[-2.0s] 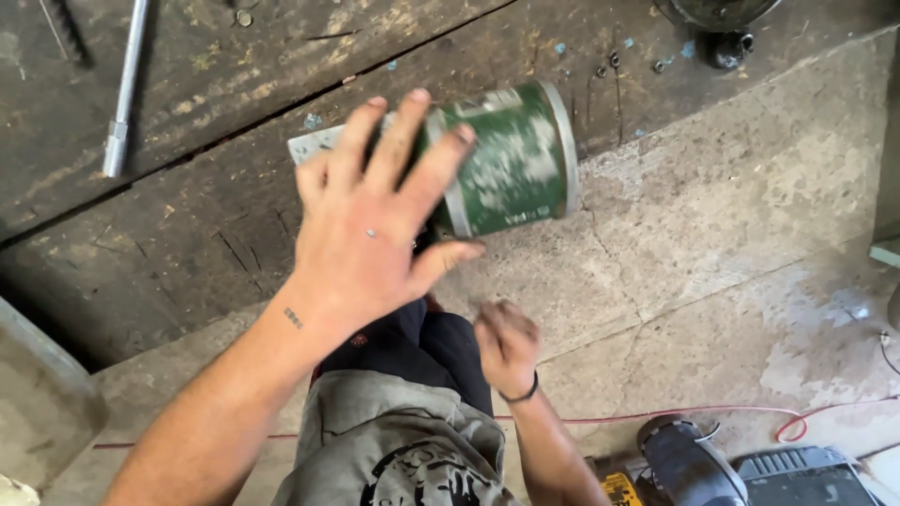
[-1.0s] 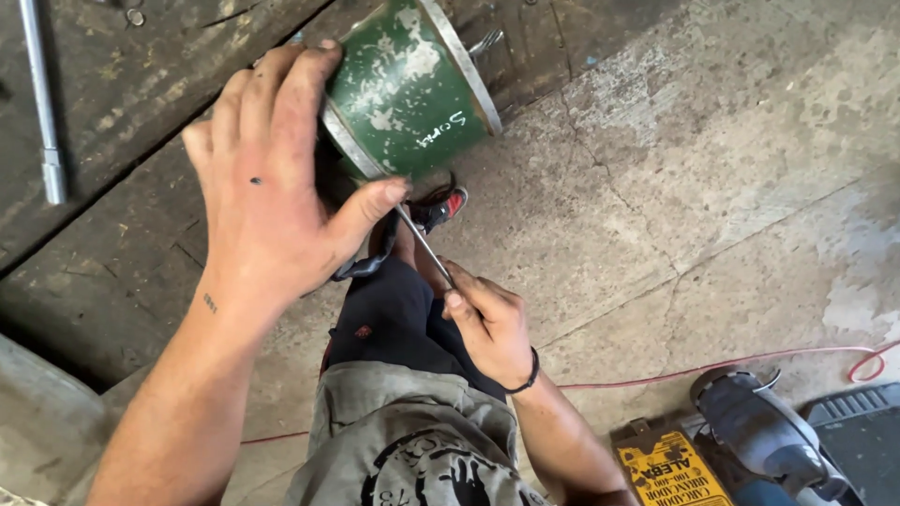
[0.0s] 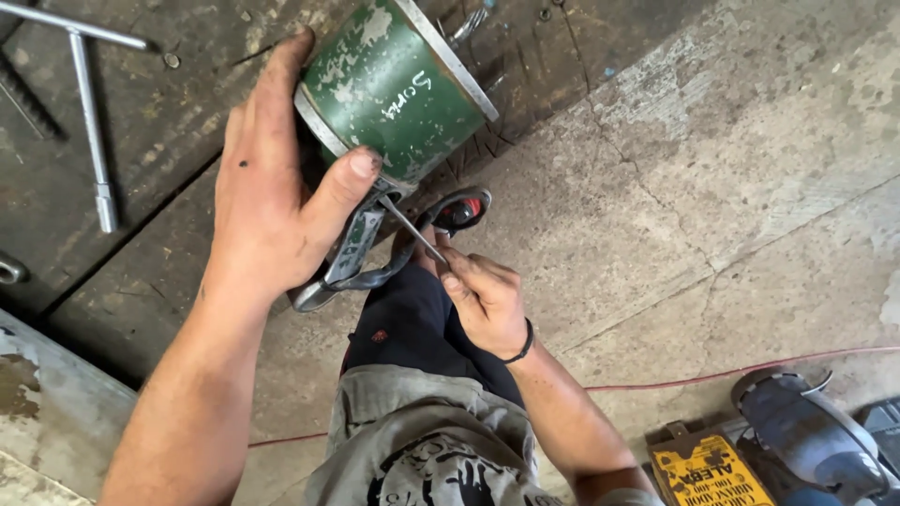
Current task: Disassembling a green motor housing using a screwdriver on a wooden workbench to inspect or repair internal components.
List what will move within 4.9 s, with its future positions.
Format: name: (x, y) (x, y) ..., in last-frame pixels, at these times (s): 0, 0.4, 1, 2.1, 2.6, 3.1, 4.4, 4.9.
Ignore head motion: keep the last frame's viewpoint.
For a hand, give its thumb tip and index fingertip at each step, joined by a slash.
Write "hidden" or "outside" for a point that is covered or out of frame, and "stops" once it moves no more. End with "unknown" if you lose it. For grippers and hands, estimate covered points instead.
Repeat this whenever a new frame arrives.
green motor housing with metal handle: (380, 112) (370, 99) (359, 103) (365, 100) (368, 107) (356, 109) (477, 110) (475, 126)
green-handled flathead screwdriver: (437, 257) (431, 261) (429, 254) (428, 278) (414, 271) (432, 278) (443, 282) (407, 282)
left hand: (370, 160)/(296, 44) (350, 150)/(287, 45) (340, 151)/(279, 54) (340, 157)/(268, 66) (335, 159)/(272, 73) (322, 158)/(264, 82) (483, 125)/(482, 96) (484, 123)/(479, 101)
right hand: (448, 278)/(437, 255) (435, 284)/(426, 257) (433, 276)/(427, 255) (435, 304)/(421, 281) (418, 297)/(407, 276) (435, 306)/(420, 320) (459, 307)/(450, 322) (421, 306)/(399, 300)

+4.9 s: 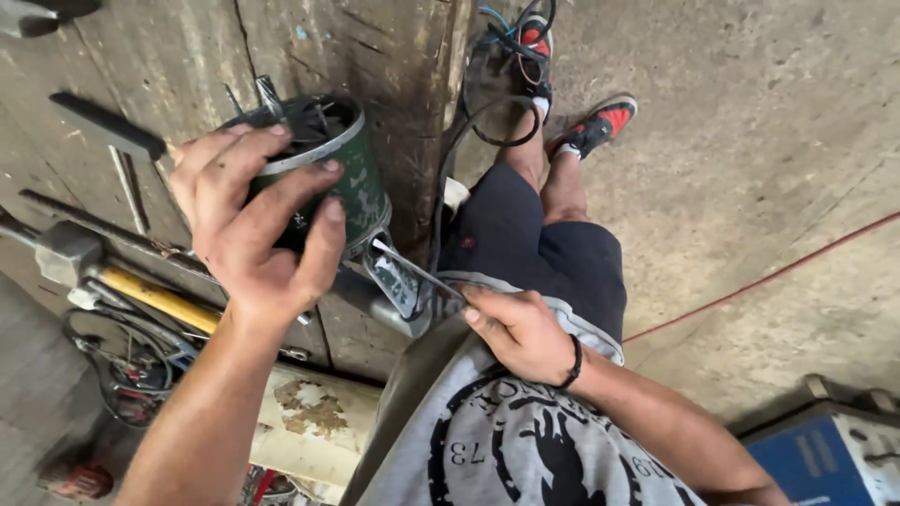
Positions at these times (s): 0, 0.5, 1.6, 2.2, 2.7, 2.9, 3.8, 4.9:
green motor housing with metal handle: (335, 200) (338, 216) (330, 237) (319, 232) (288, 208) (277, 207) (248, 217) (243, 219)
green-handled flathead screwdriver: (453, 292) (447, 289) (439, 282) (450, 280) (398, 218) (335, 198) (387, 154) (392, 166)
left hand: (332, 198)/(330, 171) (344, 201)/(348, 176) (349, 217)/(370, 197) (315, 211)/(323, 181) (245, 200)/(251, 174) (250, 203)/(253, 178) (229, 201)/(245, 172) (223, 202)/(244, 171)
right hand: (469, 311)/(461, 306) (460, 308)/(461, 308) (442, 305)/(438, 289) (454, 304)/(446, 279) (379, 314)/(403, 249) (330, 274)/(357, 221) (368, 249)/(365, 225) (358, 256)/(375, 222)

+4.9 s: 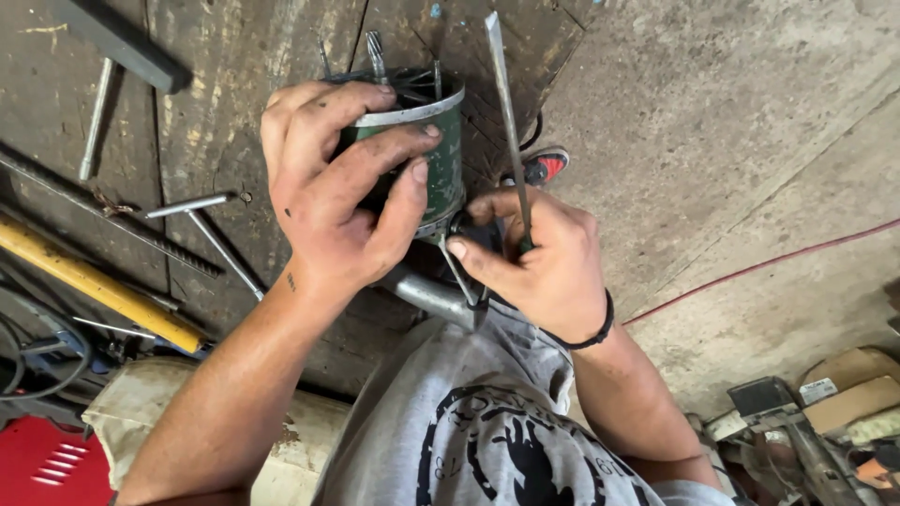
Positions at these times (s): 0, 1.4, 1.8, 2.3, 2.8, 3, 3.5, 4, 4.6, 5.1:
green motor housing with metal handle: (419, 180) (425, 176) (425, 174) (401, 173) (379, 155) (379, 155) (380, 162) (381, 161) (381, 160) (364, 167)
green-handled flathead screwdriver: (516, 162) (480, 159) (460, 167) (649, 155) (605, 203) (582, 200) (406, 283) (386, 286) (368, 281) (397, 166)
left hand: (419, 158)/(427, 132) (416, 154)/(426, 132) (421, 156)/(428, 132) (376, 168)/(380, 148) (309, 147)/(314, 133) (305, 150)/(315, 136) (305, 154)/(327, 136) (307, 158)/(326, 136) (303, 158)/(326, 138) (295, 164)/(330, 143)
right hand: (454, 243)/(480, 211) (454, 242)/(480, 223) (461, 236)/(494, 221) (567, 222)/(567, 200) (563, 232)/(576, 217) (545, 235)/(561, 218) (419, 245)/(402, 223) (417, 215)/(419, 216) (389, 235)/(421, 229) (398, 238)/(431, 215)

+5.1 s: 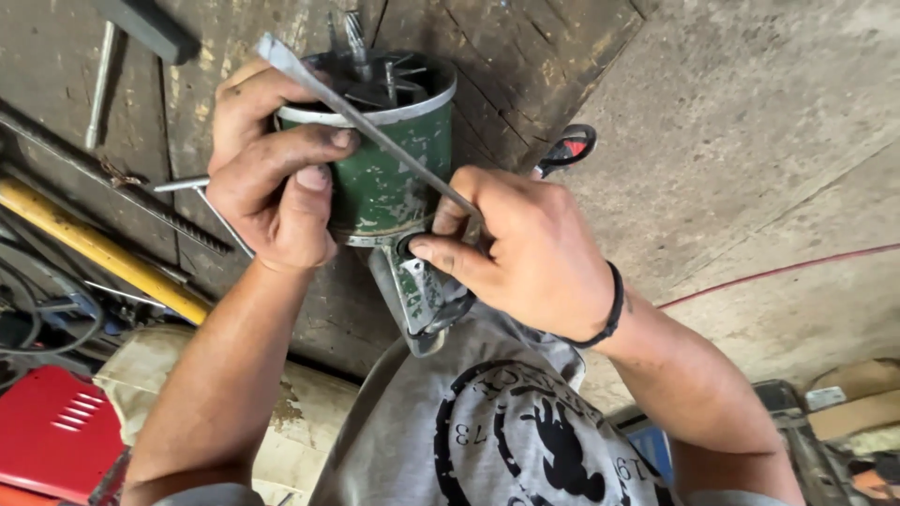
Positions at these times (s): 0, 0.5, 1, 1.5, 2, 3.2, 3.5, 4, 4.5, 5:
green motor housing with metal handle: (384, 176) (325, 196) (312, 198) (324, 215) (355, 211) (326, 237) (311, 247) (307, 251) (417, 210) (433, 213)
green-handled flathead screwdriver: (419, 170) (450, 163) (478, 174) (467, 195) (631, 145) (531, 19) (555, 128) (441, 232) (522, 126) (557, 136)
left hand: (308, 173)/(348, 144) (268, 171)/(334, 145) (263, 165)/(326, 144) (262, 172)/(329, 151) (289, 175)/(349, 149) (429, 332)/(339, 278) (299, 350)/(299, 270) (308, 325)/(304, 281) (487, 297)/(467, 280) (483, 300)/(485, 281)
right hand: (415, 248)/(451, 226) (408, 248)/(451, 230) (402, 245)/(460, 225) (397, 252)/(452, 237) (562, 220)/(574, 175) (521, 117)/(509, 68) (539, 193)/(528, 149) (471, 285)/(447, 237) (578, 167)/(536, 139) (591, 179)/(546, 136)

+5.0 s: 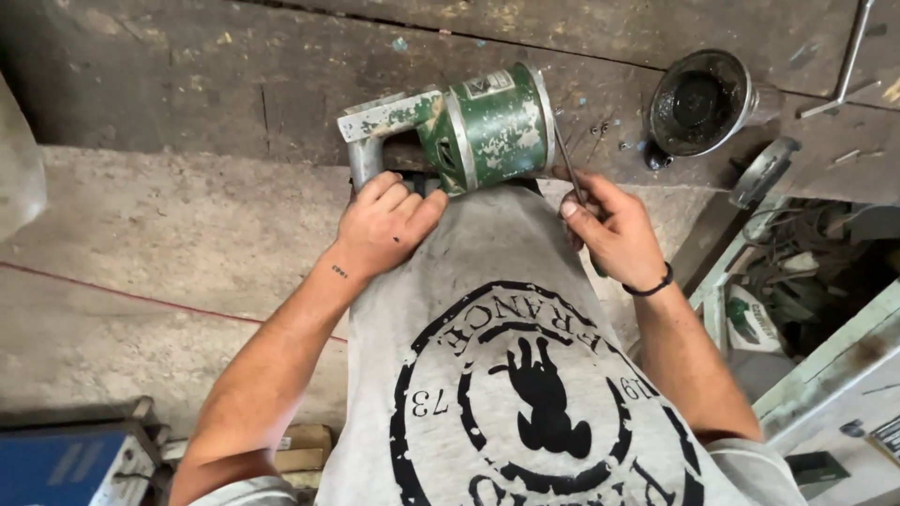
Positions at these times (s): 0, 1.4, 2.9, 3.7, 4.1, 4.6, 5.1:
green motor housing with metal handle: (475, 132) (480, 125) (476, 133) (480, 133) (481, 135) (476, 112) (475, 131)
green-handled flathead screwdriver: (574, 180) (436, 285) (428, 278) (432, 279) (509, 262) (640, 130) outside
left hand: (436, 204)/(437, 194) (423, 194)/(417, 171) (439, 196)/(410, 184) (438, 197)/(413, 183) (438, 197)/(420, 186) (446, 188)/(433, 174) (454, 187)/(439, 175)
right hand: (568, 207)/(564, 174) (448, 334)/(453, 295) (443, 309)/(435, 280) (445, 325)/(446, 294) (503, 302)/(517, 285) (640, 182)/(648, 158) (643, 93)/(621, 88)

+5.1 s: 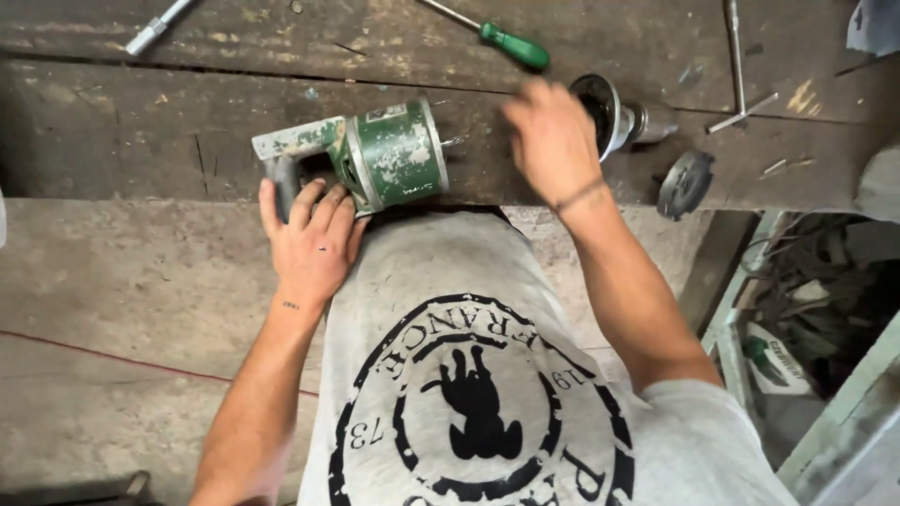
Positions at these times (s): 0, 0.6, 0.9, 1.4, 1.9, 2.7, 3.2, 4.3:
green motor housing with metal handle: (380, 159) (393, 154) (394, 154) (389, 153) (386, 126) (377, 176) (385, 168) (362, 174)
left hand: (366, 210)/(351, 200) (352, 201)/(336, 184) (353, 204)/(338, 187) (353, 200)/(337, 189) (355, 201)/(338, 191) (365, 178)/(276, 177) (368, 169)/(310, 173) (352, 196)/(336, 182)
right hand: (530, 114)/(511, 113) (527, 143)/(527, 153) (522, 138)/(527, 145) (450, 181)/(462, 174) (341, 186)/(354, 188) (367, 182)/(371, 149) (360, 167)/(366, 157) (351, 181)/(362, 168)

